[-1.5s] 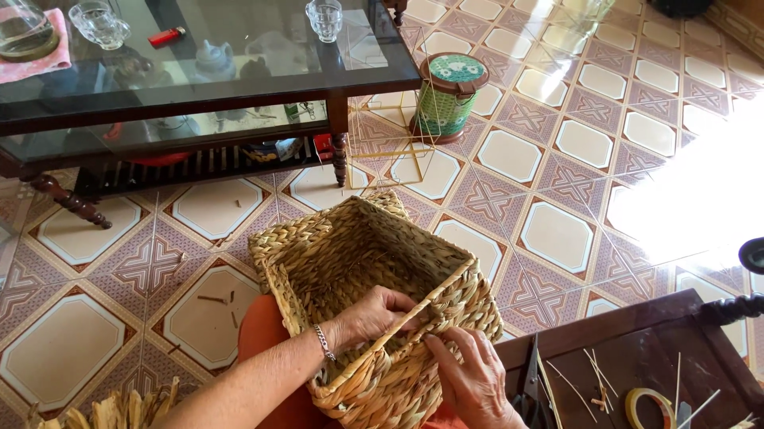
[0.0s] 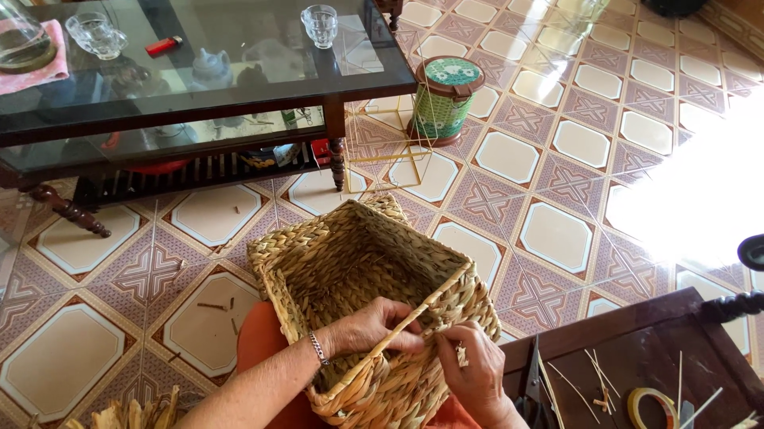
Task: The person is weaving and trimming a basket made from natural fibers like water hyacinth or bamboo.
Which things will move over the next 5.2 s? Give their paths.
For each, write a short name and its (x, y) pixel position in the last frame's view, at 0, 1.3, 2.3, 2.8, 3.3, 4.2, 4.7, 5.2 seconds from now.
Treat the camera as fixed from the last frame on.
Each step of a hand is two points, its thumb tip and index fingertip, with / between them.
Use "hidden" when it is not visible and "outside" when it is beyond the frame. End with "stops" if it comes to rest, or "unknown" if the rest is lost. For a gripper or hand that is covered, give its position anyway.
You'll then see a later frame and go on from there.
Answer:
woven rectangular basket: (380, 310) (374, 307) (394, 298) (422, 228) (412, 189) (280, 295) (271, 331) (329, 274)
left hand: (418, 343)/(418, 338) (402, 326)/(408, 316) (310, 342)/(278, 293) (302, 266)/(294, 230) (299, 225)/(290, 201) (189, 386)/(223, 369) unknown
right hand: (441, 335)/(450, 334) (459, 350)/(458, 324) (513, 331)/(491, 326) unknown

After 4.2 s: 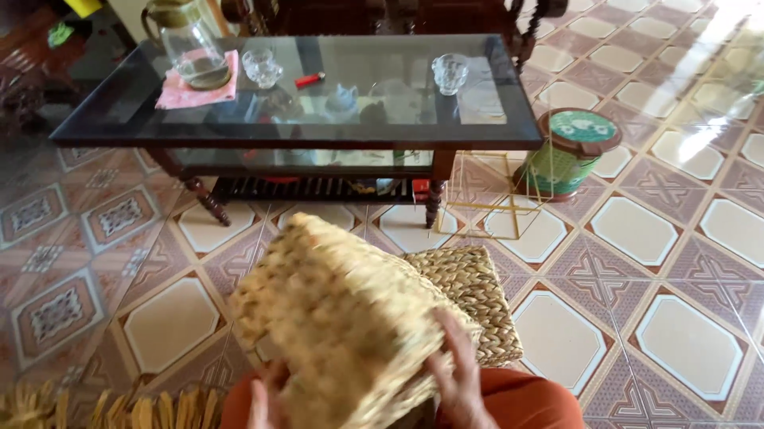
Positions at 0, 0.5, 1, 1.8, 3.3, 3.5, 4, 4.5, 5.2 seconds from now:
woven rectangular basket: (349, 324) (333, 353) (398, 314) (402, 323) (418, 305) (424, 305) (427, 303) (425, 301) (423, 297)
large black scissors: hidden hidden hidden hidden hidden (508, 393) (438, 359) (442, 356) (400, 354)
right hand: (436, 352)/(442, 319) (452, 323)/(447, 332) (526, 318)/(521, 310) (513, 340)/(513, 329) unknown

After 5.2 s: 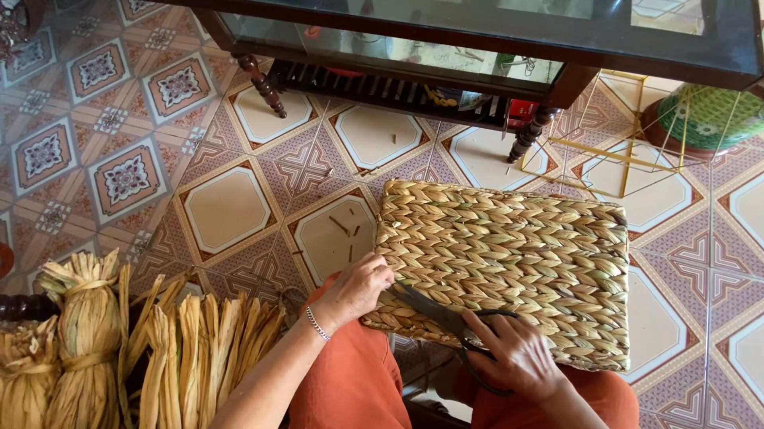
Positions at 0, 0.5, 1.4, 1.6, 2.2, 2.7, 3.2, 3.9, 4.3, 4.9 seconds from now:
woven rectangular basket: (504, 272) (496, 269) (496, 269) (496, 269) (479, 270) (469, 278) (475, 281) (492, 248) (482, 271) (485, 307)
large black scissors: (460, 327) (442, 329) (601, 337) (582, 320) (548, 305) (550, 313) (631, 277) (689, 340) (657, 358) (662, 388)
left hand: (387, 281)/(387, 286) (382, 266)/(379, 268) (520, 245)/(518, 249) (518, 243)/(512, 244) (516, 238)/(510, 239) (511, 232)/(503, 236) (376, 197)/(356, 195) (340, 248)/(336, 225) (349, 266)/(348, 247) (351, 279)/(349, 266)
right hand: (471, 352)/(468, 308) (461, 353)/(452, 312) (604, 370)/(624, 324) (588, 351)/(607, 308) (558, 337)/(566, 297) (561, 344)/(569, 305) (616, 278)/(631, 270) (709, 362)/(676, 330) (654, 364)/(647, 348) (631, 396)/(673, 390)

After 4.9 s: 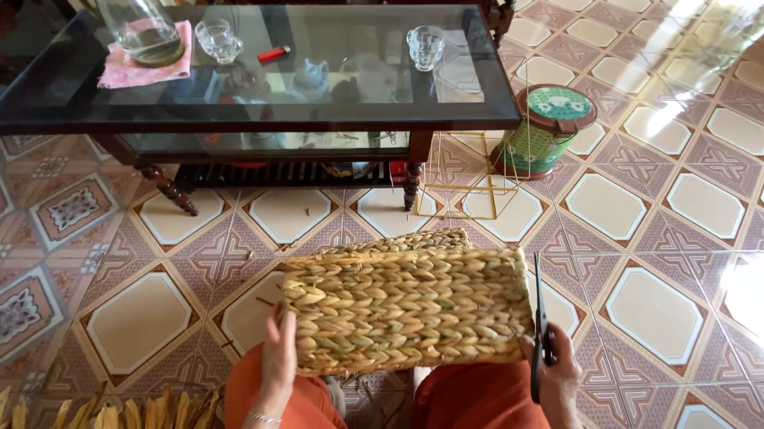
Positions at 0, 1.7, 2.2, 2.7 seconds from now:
woven rectangular basket: (406, 310) (390, 329) (397, 325) (413, 289)
left hand: (289, 319)/(286, 314) (350, 295)/(333, 297) (374, 290)/(346, 302) (405, 272)/(373, 278)

